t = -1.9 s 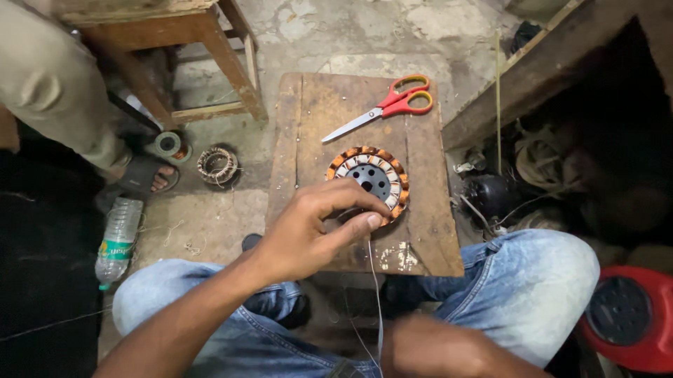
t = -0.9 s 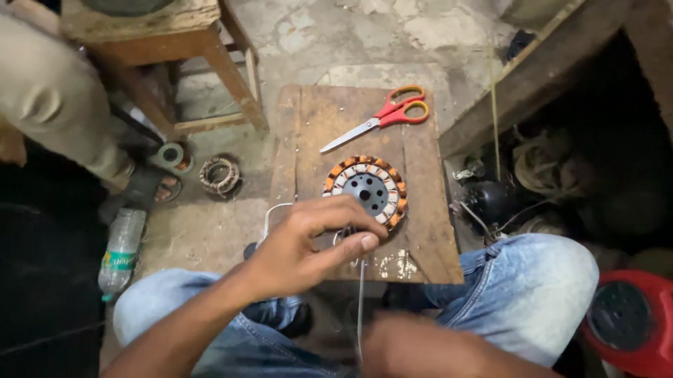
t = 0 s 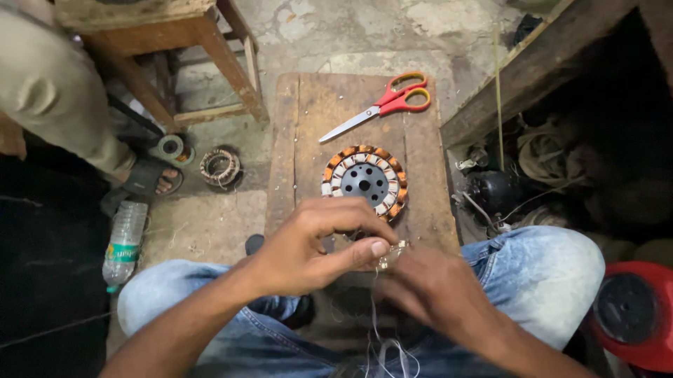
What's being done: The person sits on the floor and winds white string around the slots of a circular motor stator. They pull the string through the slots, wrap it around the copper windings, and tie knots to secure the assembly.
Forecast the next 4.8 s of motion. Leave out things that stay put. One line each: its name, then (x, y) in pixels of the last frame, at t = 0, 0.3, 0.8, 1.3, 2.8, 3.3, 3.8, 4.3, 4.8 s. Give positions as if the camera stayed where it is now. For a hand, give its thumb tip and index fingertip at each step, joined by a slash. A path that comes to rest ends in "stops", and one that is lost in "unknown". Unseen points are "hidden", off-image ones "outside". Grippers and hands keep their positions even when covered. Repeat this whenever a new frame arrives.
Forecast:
white string: (374, 310) (355, 290) (393, 309) (396, 320) (356, 265) (359, 253) (358, 263) (357, 248) (349, 282)
left hand: (379, 245)/(388, 239) (379, 245)/(388, 239) (377, 251)/(385, 242) (379, 260)/(390, 249) (355, 256)/(379, 228) (340, 232)/(350, 214) (362, 245)/(380, 225) (359, 223)/(382, 203) (353, 219)/(377, 205)
right hand: (391, 298)/(397, 283) (364, 325)/(357, 318) (377, 260)/(373, 251) (376, 260)/(364, 232) (362, 311)/(365, 301) (369, 257)/(374, 242) (372, 246)/(375, 226) (360, 278)/(357, 266) outside

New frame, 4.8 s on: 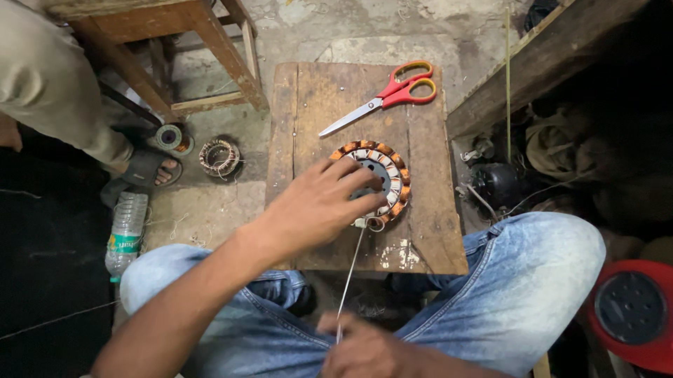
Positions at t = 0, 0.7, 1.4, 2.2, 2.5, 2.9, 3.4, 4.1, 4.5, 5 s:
white string: (350, 278) (343, 296) (341, 292) (344, 293) (340, 297) (356, 235) (356, 280) (360, 238) (363, 238) (359, 246)
left hand: (355, 215)/(380, 201) (357, 242)/(373, 218) (365, 236)/(364, 218) (359, 243)/(362, 216) (358, 233)/(359, 214) (350, 237)/(358, 218) (361, 237)/(361, 215) (358, 232)/(361, 216) (351, 234)/(359, 217) (351, 236)/(358, 223)
right hand: outside outside outside outside (342, 348)/(360, 328) (350, 264)/(356, 247) (356, 304)/(362, 292) (401, 257)/(389, 275) (424, 233)/(410, 261) (382, 287)/(378, 300)

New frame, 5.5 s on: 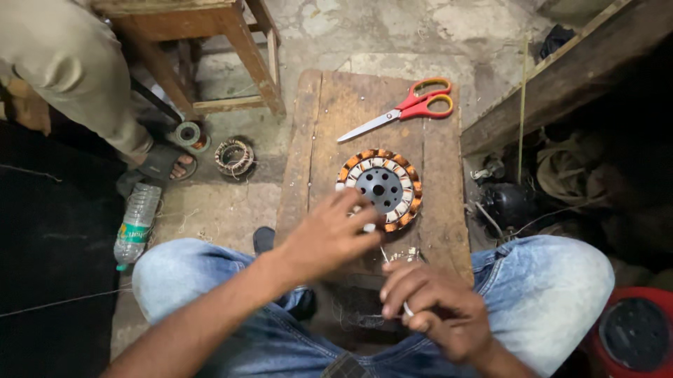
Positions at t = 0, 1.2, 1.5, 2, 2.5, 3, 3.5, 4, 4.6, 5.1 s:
white string: (385, 257) (385, 263) (400, 276) (367, 268) (367, 266) (360, 262) (359, 261) (362, 263) (357, 258) (355, 258)
left hand: (366, 253)/(374, 239) (370, 357)/(364, 346) (382, 356)/(394, 295) (397, 355)/(386, 338) (393, 347)/(383, 333) (381, 336)/(378, 324) (376, 328)/(381, 317) (383, 327)/(383, 314) (372, 324)/(379, 306) (372, 320)/(375, 304)
right hand: (411, 323)/(409, 320) (424, 297)/(428, 282) (397, 336)/(404, 319) (413, 335)/(422, 316) (407, 314)/(416, 300) (402, 306)/(413, 293) (408, 300)/(416, 284) (411, 294)/(420, 279) (406, 295)/(414, 281) (404, 296)/(414, 283)

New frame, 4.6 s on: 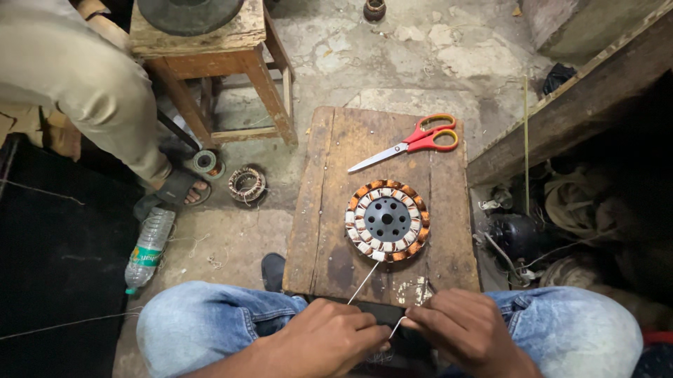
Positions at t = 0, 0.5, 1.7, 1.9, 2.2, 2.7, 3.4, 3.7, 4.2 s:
left hand: (375, 354)/(382, 335) (375, 351)/(379, 333) (376, 348)/(371, 333) (376, 348)/(371, 333) (376, 349)/(371, 332) (368, 356)/(364, 341) (370, 351)/(360, 339) (367, 347)/(361, 335) (367, 344)/(356, 333)
right hand: (409, 325)/(416, 311) (407, 326)/(416, 313) (406, 325)/(415, 312) (406, 326)/(415, 313) (407, 326)/(416, 313) (423, 308)/(433, 296) stops

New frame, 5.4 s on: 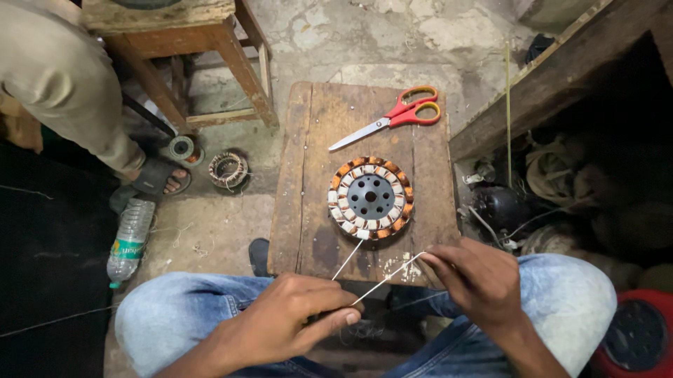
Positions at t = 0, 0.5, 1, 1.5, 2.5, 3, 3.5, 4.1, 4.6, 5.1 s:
white string: (381, 282) (366, 290) (300, 212) (303, 222) (283, 211) (282, 172) (295, 188) (352, 231) (291, 239) (361, 248)
left hand: (351, 318)/(351, 312) (348, 312)/(348, 273) (171, 223)/(177, 215) (343, 273)/(353, 271) (277, 219)/(274, 208) (133, 141)/(130, 123) (238, 195)/(259, 187) (299, 241)/(316, 231) (366, 310)/(381, 278) (338, 285)/(327, 241)
right hand: (423, 258)/(436, 250) (395, 292)/(401, 279) (492, 211)/(495, 209) (417, 256)/(423, 243) (436, 256)/(435, 245) (483, 215)/(485, 204) (474, 225)/(477, 212) (443, 246)/(442, 233) (395, 293)/(396, 279) (394, 292)/(399, 278)

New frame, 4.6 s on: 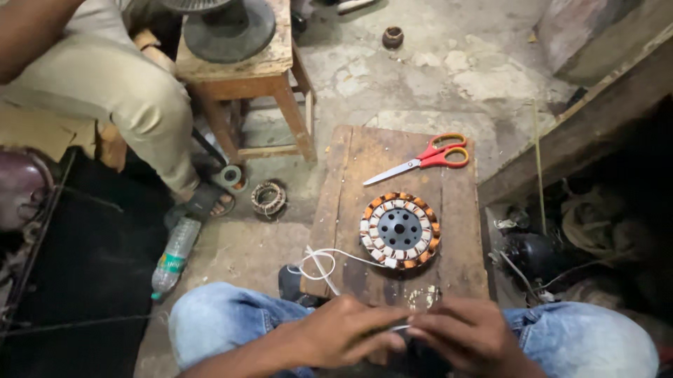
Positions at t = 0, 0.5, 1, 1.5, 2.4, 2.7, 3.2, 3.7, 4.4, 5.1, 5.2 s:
white string: (324, 262) (391, 278) (312, 254) (348, 231) (327, 258) (378, 274) (329, 257) (369, 281) (323, 260) stops
left hand: (390, 342)/(407, 312) (367, 312)/(360, 267) (207, 204)/(159, 181) (253, 215)/(271, 219) (386, 361)/(396, 301) (325, 269)/(334, 265) (396, 347)/(388, 331) (362, 302)/(362, 262) (387, 335)/(386, 301) (397, 347)/(395, 332) (370, 317)/(379, 311)
right hand: (421, 328)/(423, 314) (420, 327)/(426, 313) (481, 278)/(484, 272) (511, 272)/(510, 266) (421, 335)/(424, 322) (461, 298)/(462, 285) (411, 338)/(413, 326) (425, 317)/(428, 307) (414, 331)/(417, 317) (412, 333)/(414, 320) (444, 306)/(446, 294)

